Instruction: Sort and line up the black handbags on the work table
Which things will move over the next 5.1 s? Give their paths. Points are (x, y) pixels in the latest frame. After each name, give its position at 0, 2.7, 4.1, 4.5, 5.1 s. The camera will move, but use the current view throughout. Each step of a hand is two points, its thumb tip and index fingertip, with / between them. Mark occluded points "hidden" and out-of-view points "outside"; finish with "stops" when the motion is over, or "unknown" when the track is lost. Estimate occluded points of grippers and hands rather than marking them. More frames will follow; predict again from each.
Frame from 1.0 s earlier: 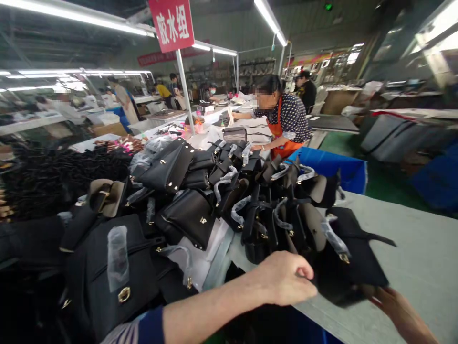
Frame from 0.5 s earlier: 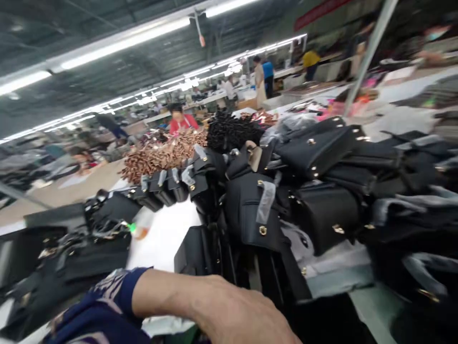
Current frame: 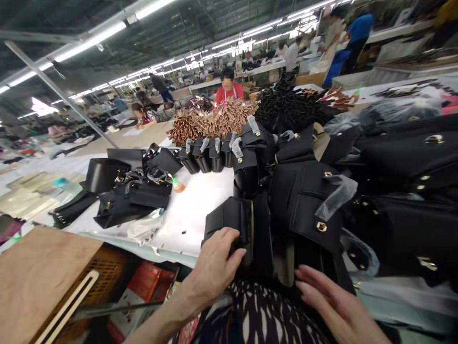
open black handbag with beige lining: (228, 227) (173, 218) (201, 220) (211, 220) (212, 220)
black handbag with gold clasp: (308, 205) (319, 212) hidden hidden (395, 316)
open black handbag with beige lining: (262, 239) (262, 239) (262, 239) (262, 239) (248, 231)
left hand: (241, 248)/(243, 240) (196, 217)/(192, 221) (223, 227)/(222, 220) (226, 239)/(231, 236) (235, 241)/(233, 238)

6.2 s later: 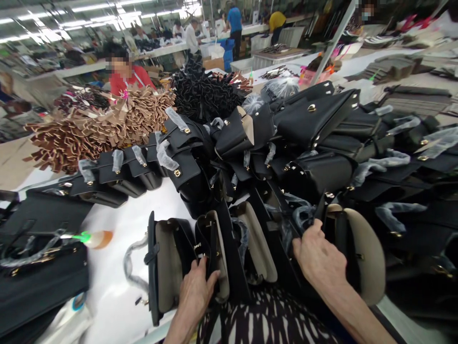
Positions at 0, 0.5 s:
black handbag with gold clasp: (343, 253) (322, 250)
right hand: (305, 236)/(314, 229) (275, 239)/(282, 239)

